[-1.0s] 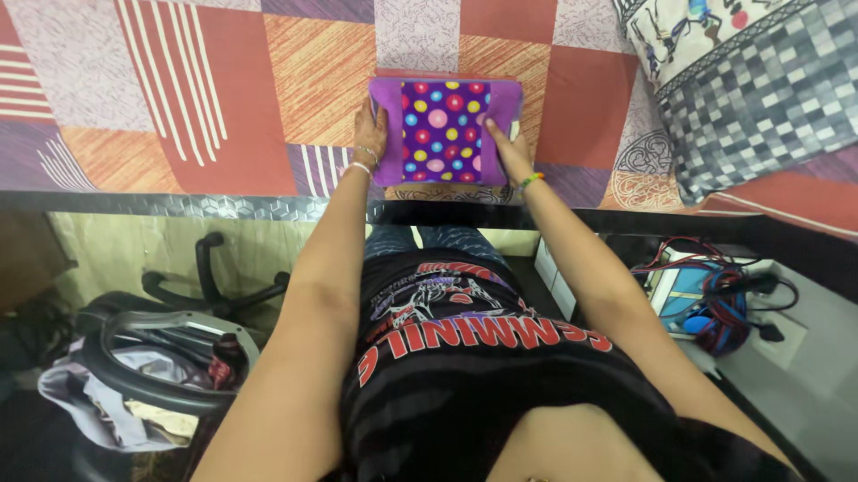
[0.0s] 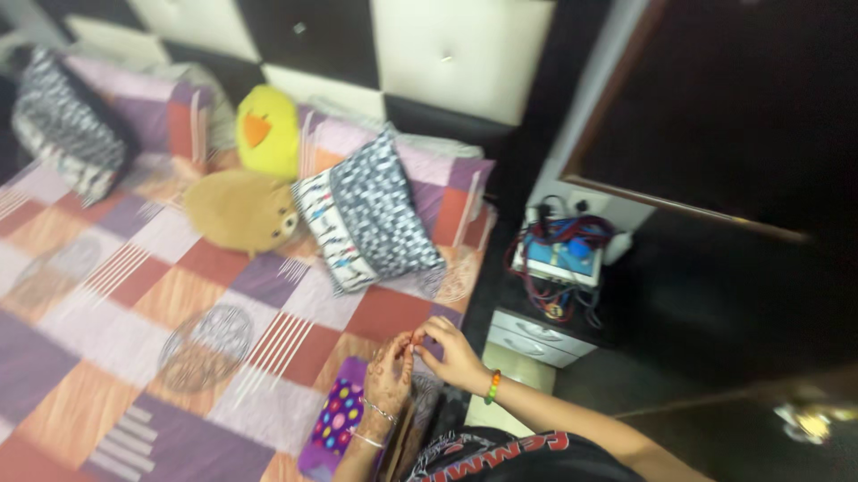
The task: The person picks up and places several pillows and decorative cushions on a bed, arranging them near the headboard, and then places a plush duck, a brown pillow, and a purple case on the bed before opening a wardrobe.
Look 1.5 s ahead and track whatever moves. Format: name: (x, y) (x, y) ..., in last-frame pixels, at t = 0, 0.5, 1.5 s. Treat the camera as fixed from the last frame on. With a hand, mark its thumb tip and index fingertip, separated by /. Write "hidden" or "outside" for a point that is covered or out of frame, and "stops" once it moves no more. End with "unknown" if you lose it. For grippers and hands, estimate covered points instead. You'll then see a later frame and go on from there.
dark wardrobe door: (737, 100) (737, 100) outside
left hand: (409, 347)/(409, 335) (645, 166)/(662, 136) outside
right hand: (421, 348)/(419, 339) (658, 166)/(669, 155) outside

